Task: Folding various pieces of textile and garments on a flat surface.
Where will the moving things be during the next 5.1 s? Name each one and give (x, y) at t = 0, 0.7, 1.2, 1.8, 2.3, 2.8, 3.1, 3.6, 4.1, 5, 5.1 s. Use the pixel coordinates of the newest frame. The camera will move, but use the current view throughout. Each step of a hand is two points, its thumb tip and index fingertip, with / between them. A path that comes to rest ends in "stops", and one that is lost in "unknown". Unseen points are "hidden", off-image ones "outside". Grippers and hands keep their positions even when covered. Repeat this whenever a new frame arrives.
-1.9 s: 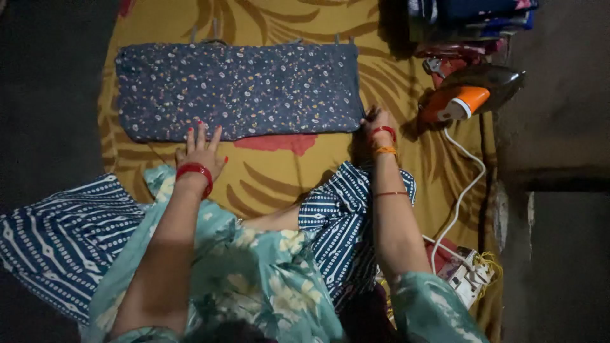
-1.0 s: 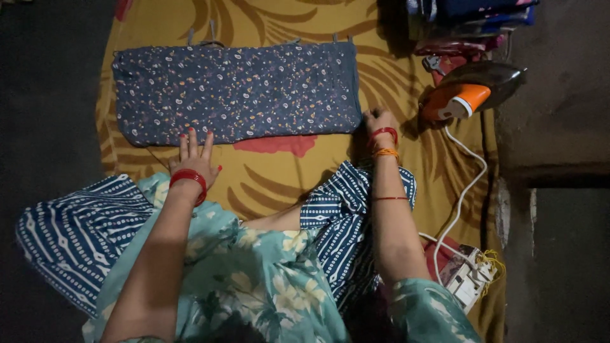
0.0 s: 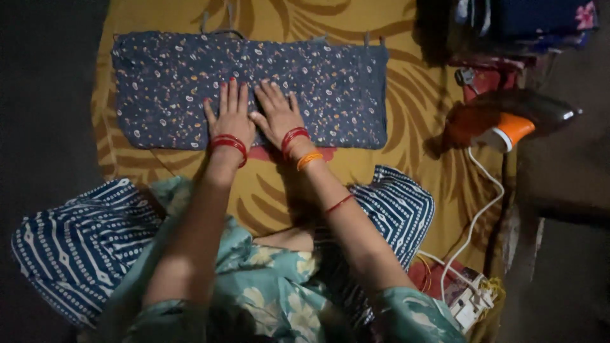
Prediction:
dark blue floral scarf with tassels: (250, 91) (250, 91) (251, 95) (278, 111) (280, 100) (271, 111) (272, 112) (262, 113) (262, 113) (259, 100) (256, 102)
left hand: (250, 116)/(242, 84) (181, 103)/(163, 75) (183, 148)/(175, 105) (116, 81)/(131, 69) (240, 117)/(240, 89) (179, 141)/(157, 120) (170, 145)/(162, 146) (161, 148)/(148, 136) (142, 120)/(131, 112) (115, 58)/(93, 44) (157, 59)/(134, 45)
right hand: (255, 116)/(259, 88) (333, 93)/(351, 70) (336, 150)/(339, 111) (427, 106)/(426, 89) (354, 98)/(348, 78) (377, 117)/(389, 113) (387, 126)/(392, 125) (301, 135)/(309, 114) (335, 101)/(339, 98) (423, 49)/(425, 55) (362, 48)/(370, 48)

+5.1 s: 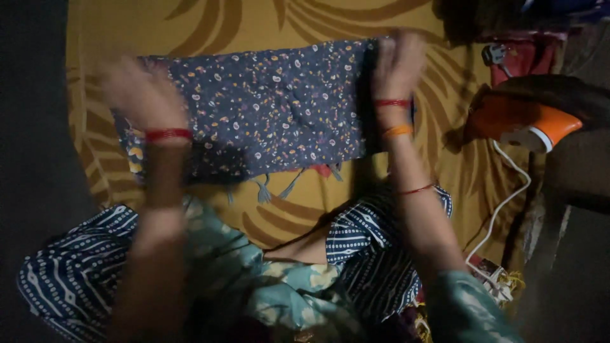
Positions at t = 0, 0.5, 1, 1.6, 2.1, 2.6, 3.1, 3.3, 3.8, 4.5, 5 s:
dark blue floral scarf with tassels: (265, 111) (265, 111) (265, 111) (279, 119) (291, 131) (346, 116) (345, 119) (345, 118) (318, 137) (321, 135) (318, 122)
left hand: (151, 69)/(123, 56) (195, 102)/(172, 72) (177, 141)/(130, 118) (178, 153)/(157, 151) (189, 127)/(172, 106) (347, 164)/(347, 140) (282, 150)/(262, 124) (284, 148)/(270, 144) (242, 175)/(228, 161) (282, 119)/(282, 113) (284, 76)/(279, 71)
right hand: (387, 41)/(396, 39) (334, 78)/(352, 48) (381, 96)/(410, 79) (250, 187)/(252, 151) (257, 180)/(260, 148) (360, 118)/(337, 126) (346, 129)/(354, 113) (338, 136)/(353, 119) (310, 161)/(322, 136) (334, 155)/(335, 148) (322, 158)/(328, 157)

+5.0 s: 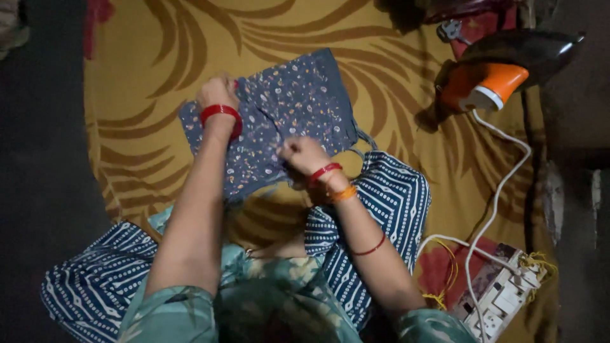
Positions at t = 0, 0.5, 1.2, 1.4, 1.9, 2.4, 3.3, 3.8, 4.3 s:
dark blue floral scarf with tassels: (269, 122) (262, 124) (259, 140) (262, 135) (241, 119) (241, 119) (266, 143) (311, 127) (318, 119)
left hand: (235, 89)/(230, 86) (246, 145)/(230, 119) (186, 122)/(162, 99) (187, 119)/(184, 116) (203, 128)/(175, 108) (223, 133)/(203, 113) (231, 162)/(195, 143) (335, 138)/(292, 96) (304, 152)/(292, 145)
right hand: (279, 154)/(289, 152) (262, 153)/(262, 138) (261, 111)/(263, 106) (243, 97)/(256, 88) (208, 108)/(208, 98) (209, 123)/(213, 88) (254, 150)/(257, 118) (344, 94)/(333, 90) (346, 109)/(365, 92)

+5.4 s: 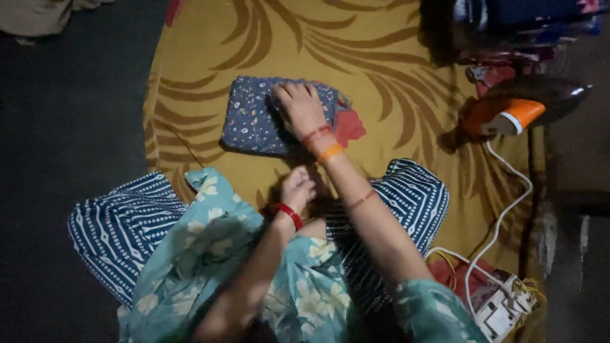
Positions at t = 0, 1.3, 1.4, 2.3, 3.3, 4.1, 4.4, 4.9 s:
dark blue floral scarf with tassels: (278, 116) (270, 100) (270, 100) (273, 84) (274, 117) (461, 45) outside outside
left hand: (312, 182)/(312, 169) (263, 100)/(252, 72) (264, 102)/(250, 75) (267, 129)/(244, 94) (258, 114)/(280, 102) (405, 10)/(431, 19) outside outside
right hand: (279, 108)/(269, 86) (292, 86)/(312, 64) (297, 88)/(319, 65) (297, 112)/(320, 89) (291, 166)/(284, 141) (478, 88)/(473, 74) outside outside

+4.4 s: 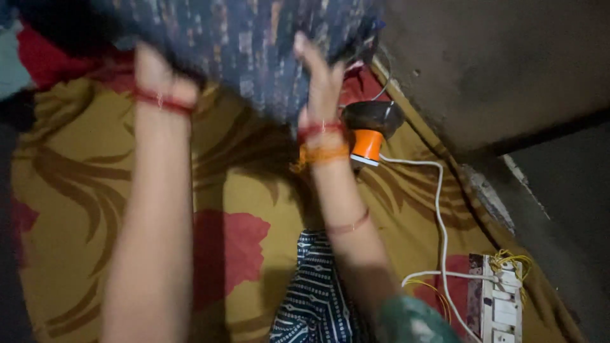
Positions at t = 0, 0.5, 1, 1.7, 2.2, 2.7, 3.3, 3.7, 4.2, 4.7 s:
dark blue floral scarf with tassels: (248, 43) (287, 41) outside stops
mint green saree with silver border: hidden hidden hidden outside outside outside outside outside outside (22, 341)
left hand: (155, 8)/outside (249, 28)/(247, 8) (245, 58)/(239, 32) (160, 313)/(146, 292) (188, 337)/(153, 312) outside/(131, 319) (68, 312)/(33, 290) (102, 301)/(77, 284) outside outside
right hand: (304, 49)/(306, 38) (297, 38)/(344, 24) (262, 100)/(275, 58) (181, 304)/(147, 283) (194, 319)/(175, 298) (155, 330)/(137, 307) outside outside outside outside

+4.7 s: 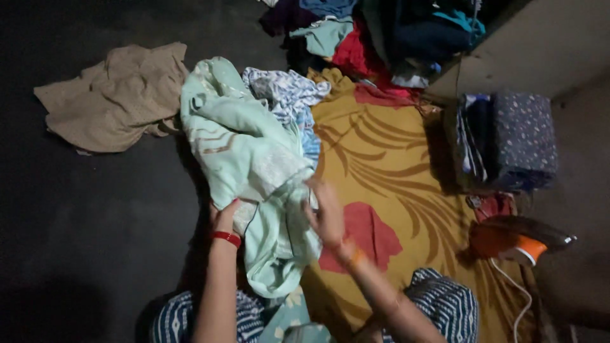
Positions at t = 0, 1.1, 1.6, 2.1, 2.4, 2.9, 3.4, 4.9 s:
mint green saree with silver border: (250, 171) (195, 182) (172, 192) stops
white pants with blue leaf print: (284, 91) (294, 118) (328, 196) (317, 208) (328, 225) (425, 215) (344, 243) (336, 247)
small light blue patterned garment: (308, 138) (308, 138) (357, 281) (405, 271) (449, 206) (430, 178) stops
left hand: (238, 202)/(222, 190) (149, 220)/(118, 215) (275, 215)/(267, 194) (290, 227)/(265, 205) (315, 242)/(299, 208) (442, 249)/(443, 187) (284, 244)/(280, 224) (291, 205)/(288, 190)
right hand: (306, 200)/(306, 180) (316, 155)/(309, 147) (345, 264)/(339, 250) (418, 258)/(416, 244) (451, 214)/(476, 196) (427, 240)/(435, 224) (365, 282)/(361, 271) (393, 215)/(392, 208)

